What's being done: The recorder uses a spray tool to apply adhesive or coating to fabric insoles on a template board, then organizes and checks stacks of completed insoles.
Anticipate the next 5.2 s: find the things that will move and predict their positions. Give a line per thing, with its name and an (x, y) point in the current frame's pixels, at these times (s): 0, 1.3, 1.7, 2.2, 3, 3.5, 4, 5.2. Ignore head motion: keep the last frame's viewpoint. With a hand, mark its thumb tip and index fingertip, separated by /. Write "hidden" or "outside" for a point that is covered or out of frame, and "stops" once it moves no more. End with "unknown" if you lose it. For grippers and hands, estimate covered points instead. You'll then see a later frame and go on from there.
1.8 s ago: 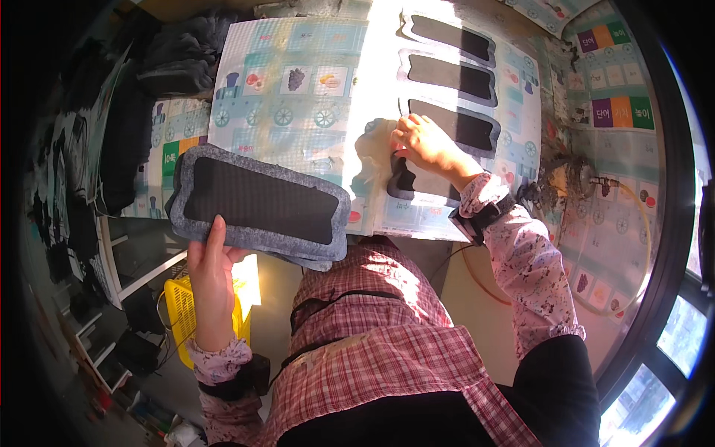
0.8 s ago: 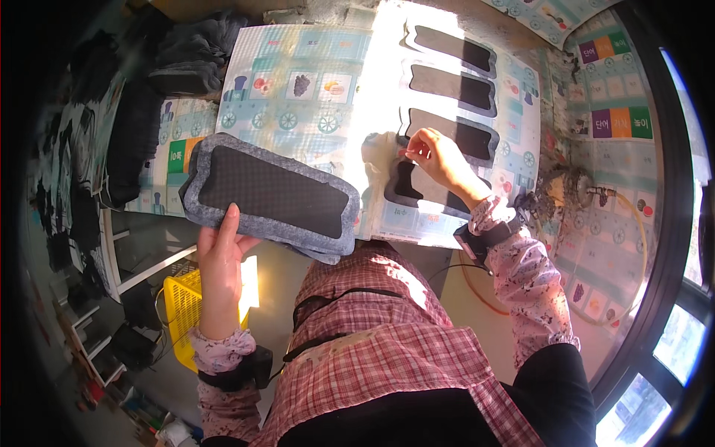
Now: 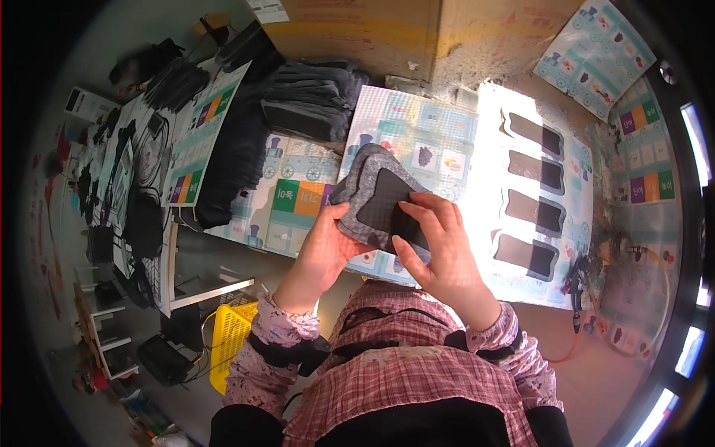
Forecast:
stack of black insoles with grey edges: (380, 201) (272, 194) (359, 197) (298, 148) (283, 163) (282, 168) (347, 152) (398, 186)
black insole with grey edge: hidden (316, 161) (500, 158) (596, 156) (470, 126) (459, 127) stops
left hand: (340, 201)/(374, 192) (279, 209)/(282, 189) (298, 204)/(302, 187) (248, 183)/(250, 166) (240, 195)/(241, 180) (239, 203)/(238, 186) (292, 167)/(312, 161) (352, 178)/(376, 177)
right hand: (400, 245)/(413, 204) (327, 199)/(333, 164) (553, 155)/(547, 162) (593, 180)/(600, 179) (464, 144)/(470, 130) (446, 144)/(456, 131) (333, 180)/(360, 138) (390, 213)/(417, 186)

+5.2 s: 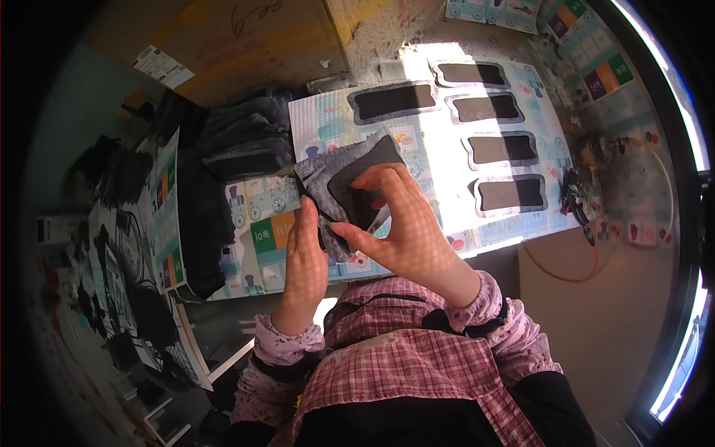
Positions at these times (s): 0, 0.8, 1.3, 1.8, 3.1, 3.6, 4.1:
stack of black insoles with grey edges: (349, 190) (324, 188) (220, 183) (227, 198) (297, 191) (298, 221) (318, 218)
black insole with grey edge: hidden (361, 178) (570, 88) (455, 119) (400, 142) stops
black insole with grey edge: hidden hidden hidden hidden hidden (317, 217) (479, 178)
left hand: (302, 202)/(327, 189) (315, 208)/(323, 195) (208, 223)/(212, 214) (188, 241)/(191, 231) (277, 214)/(278, 199) (298, 229)/(305, 221) (228, 244)/(240, 224)
right hand: (351, 220)/(365, 182) (375, 191)/(376, 182) (545, 132)/(542, 133) (496, 88)/(498, 87) (308, 215)/(310, 177) (310, 254)/(316, 214) (530, 151)/(530, 163)

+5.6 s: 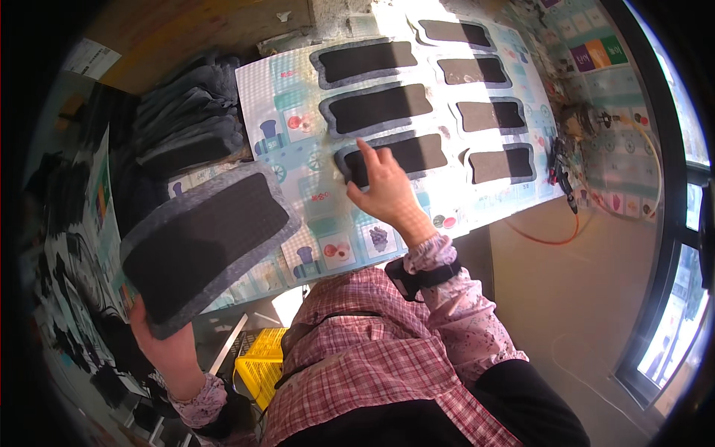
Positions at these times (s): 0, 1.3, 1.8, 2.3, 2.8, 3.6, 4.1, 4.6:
stack of black insoles with grey edges: (207, 246) (403, 212) (412, 212) stops
black spray gun with red knobs: (560, 165) (560, 165) (560, 165) (560, 165) (562, 162) (578, 153) (596, 89) (557, 33)
left hand: (174, 298)/(140, 284) (380, 216)/(364, 186) (360, 173)/(338, 140) (333, 188)/(312, 157) (392, 244)/(376, 217) (422, 257)/(411, 228) (446, 251)/(445, 225) (432, 272)/(430, 250)
right hand: (362, 176)/(367, 139) (427, 208)/(432, 173) (440, 179)/(453, 146) (553, 184)/(567, 155) (553, 182)/(568, 152) (562, 165)/(569, 155) (570, 90)/(563, 89) (537, 29)/(534, 60)

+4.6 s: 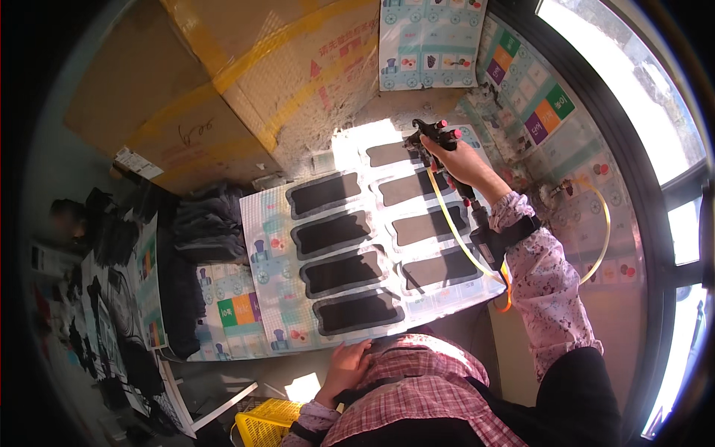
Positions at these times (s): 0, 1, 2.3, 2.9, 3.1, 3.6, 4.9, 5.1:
black spray gun with red knobs: (433, 140) (441, 124) (447, 117) (452, 125) (406, 134) (444, 124) (468, 172) (423, 191)
left hand: (369, 359)/(368, 341) (360, 358)/(360, 344) (350, 350)/(351, 337) (353, 353)/(353, 338) (354, 349)/(354, 336) (350, 352)/(350, 339) (335, 363)/(335, 349) (339, 362)/(338, 347)
right hand: (429, 139)/(444, 166) (427, 124)/(444, 153) (434, 120)/(451, 140) (442, 128)/(461, 154) (399, 139)/(418, 162) (436, 126)/(450, 146) (468, 169)/(480, 191) (423, 192)/(438, 209)

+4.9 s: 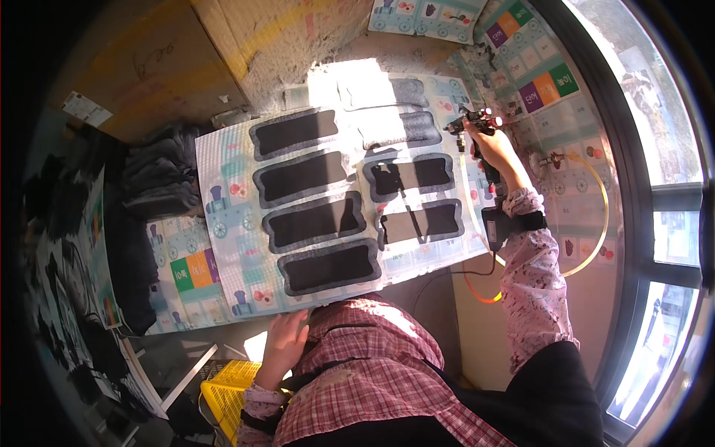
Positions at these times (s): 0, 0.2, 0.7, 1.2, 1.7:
black spray gun with red knobs: (476, 124) (424, 135) (481, 122) (437, 102) (420, 124)
left hand: (307, 329)/(305, 312) (311, 327)/(308, 310) (316, 327)/(314, 310) (317, 324)/(316, 309) (323, 323)/(321, 306)
right hand: (467, 122)/(474, 147) (417, 137)/(428, 159) (472, 121)/(478, 142) (426, 106)/(434, 123) (410, 130)/(424, 149)

